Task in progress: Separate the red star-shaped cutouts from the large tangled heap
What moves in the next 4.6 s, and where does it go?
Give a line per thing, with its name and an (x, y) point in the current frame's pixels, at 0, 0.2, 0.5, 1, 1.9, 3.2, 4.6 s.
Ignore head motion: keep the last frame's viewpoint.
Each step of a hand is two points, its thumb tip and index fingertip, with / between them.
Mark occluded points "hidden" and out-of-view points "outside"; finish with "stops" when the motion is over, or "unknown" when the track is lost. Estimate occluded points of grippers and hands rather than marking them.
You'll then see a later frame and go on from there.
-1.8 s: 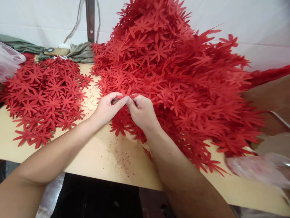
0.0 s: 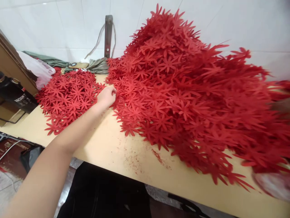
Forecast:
left hand: (114, 95)/(117, 93) (119, 82)/(123, 83) (164, 89)/(188, 99) (124, 78)/(126, 78) (116, 72)/(117, 77) (154, 99)/(155, 104) (167, 102)/(176, 93)

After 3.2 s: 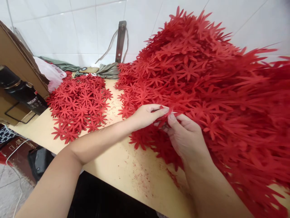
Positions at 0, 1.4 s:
left hand: (171, 110)/(173, 116) (190, 116)/(201, 105)
right hand: (165, 113)/(162, 114) (191, 99)/(183, 95)

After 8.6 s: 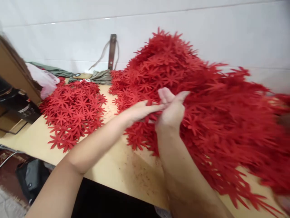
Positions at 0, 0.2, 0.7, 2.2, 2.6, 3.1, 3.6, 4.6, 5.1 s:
small stack of red star-shaped cutouts: (150, 113) (144, 105) (143, 102) (147, 100) (146, 101) (146, 100) (144, 102) (148, 98) (148, 100)
left hand: (168, 106)/(164, 109) (155, 92)/(151, 98) (143, 97)/(143, 94) (139, 92)/(138, 98) (147, 97)/(140, 105) (146, 94)/(144, 97) (140, 93)/(140, 95) (145, 92)/(137, 99) (152, 92)/(137, 102)
right hand: (189, 89)/(160, 88) (182, 87)/(156, 92) (140, 101)/(139, 100) (154, 94)/(152, 97) (150, 98)/(146, 99) (154, 94)/(152, 107) (142, 100)/(146, 105) (154, 94)/(153, 96) (150, 98)/(151, 101)

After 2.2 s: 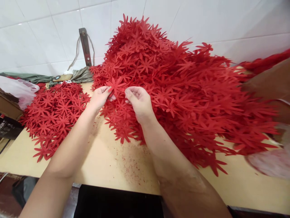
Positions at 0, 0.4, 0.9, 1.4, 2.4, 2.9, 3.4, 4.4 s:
small stack of red star-shaped cutouts: (122, 94) (121, 95) (122, 94) (120, 97) (123, 93) (123, 94) (132, 92) (130, 95)
left hand: (114, 87)/(114, 94) (123, 91)/(117, 101) (121, 89)/(120, 92) (115, 88)/(116, 91) (119, 87)/(113, 95) (124, 85)/(114, 97) (119, 83)/(114, 95) (128, 95)/(129, 91)
right hand: (125, 87)/(127, 90) (122, 93)/(121, 94) (126, 88)/(129, 100) (115, 96)/(123, 99) (126, 88)/(127, 89) (122, 92)/(126, 94) (133, 85)/(135, 92) (132, 83)/(135, 99)

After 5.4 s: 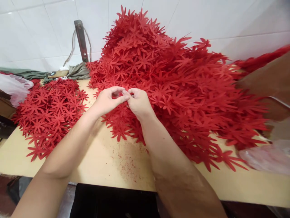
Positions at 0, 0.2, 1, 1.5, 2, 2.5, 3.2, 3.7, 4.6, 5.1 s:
small stack of red star-shaped cutouts: (126, 95) (124, 94) (120, 97) (123, 98) (121, 98) (119, 99) (123, 94) (124, 93) (123, 94) (122, 89)
left hand: (126, 96)/(126, 92) (123, 99)/(127, 90) (108, 80)/(114, 82) (121, 98)/(124, 96) (117, 97)/(123, 95) (108, 83)/(110, 85) (116, 91)/(118, 87) (121, 92)/(122, 94) (106, 85)/(104, 83) (121, 91)/(119, 87)
right hand: (117, 88)/(126, 98) (120, 85)/(125, 97) (115, 100)/(120, 95) (117, 100)/(120, 96) (119, 101)/(118, 96) (113, 104)/(115, 99) (121, 90)/(126, 99) (124, 81)/(125, 96) (117, 95)/(124, 93) (119, 91)/(124, 89)

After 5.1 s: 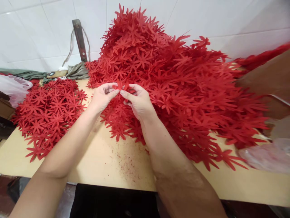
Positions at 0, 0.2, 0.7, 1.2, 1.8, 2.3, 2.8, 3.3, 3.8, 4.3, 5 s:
small stack of red star-shaped cutouts: (121, 88) (121, 88) (129, 92) (128, 87) (126, 90) (122, 95) (127, 94) (122, 97) (123, 95) (119, 99) (125, 90)
left hand: (120, 91)/(118, 86) (119, 89)/(115, 88) (111, 90)/(113, 85) (125, 95)/(123, 87) (124, 92)/(123, 92) (108, 85)/(107, 87) (124, 93)/(124, 91) (119, 90)/(117, 94) (115, 91)/(112, 82) (109, 85)/(111, 86) (121, 92)/(121, 92)
right hand: (118, 90)/(123, 89) (119, 88)/(124, 89) (124, 90)/(127, 89) (120, 90)/(123, 90) (120, 86)/(124, 90) (121, 92)/(123, 94) (127, 78)/(127, 95) (119, 86)/(122, 95) (118, 91)/(125, 98) (114, 96)/(119, 98) (124, 82)/(123, 96)

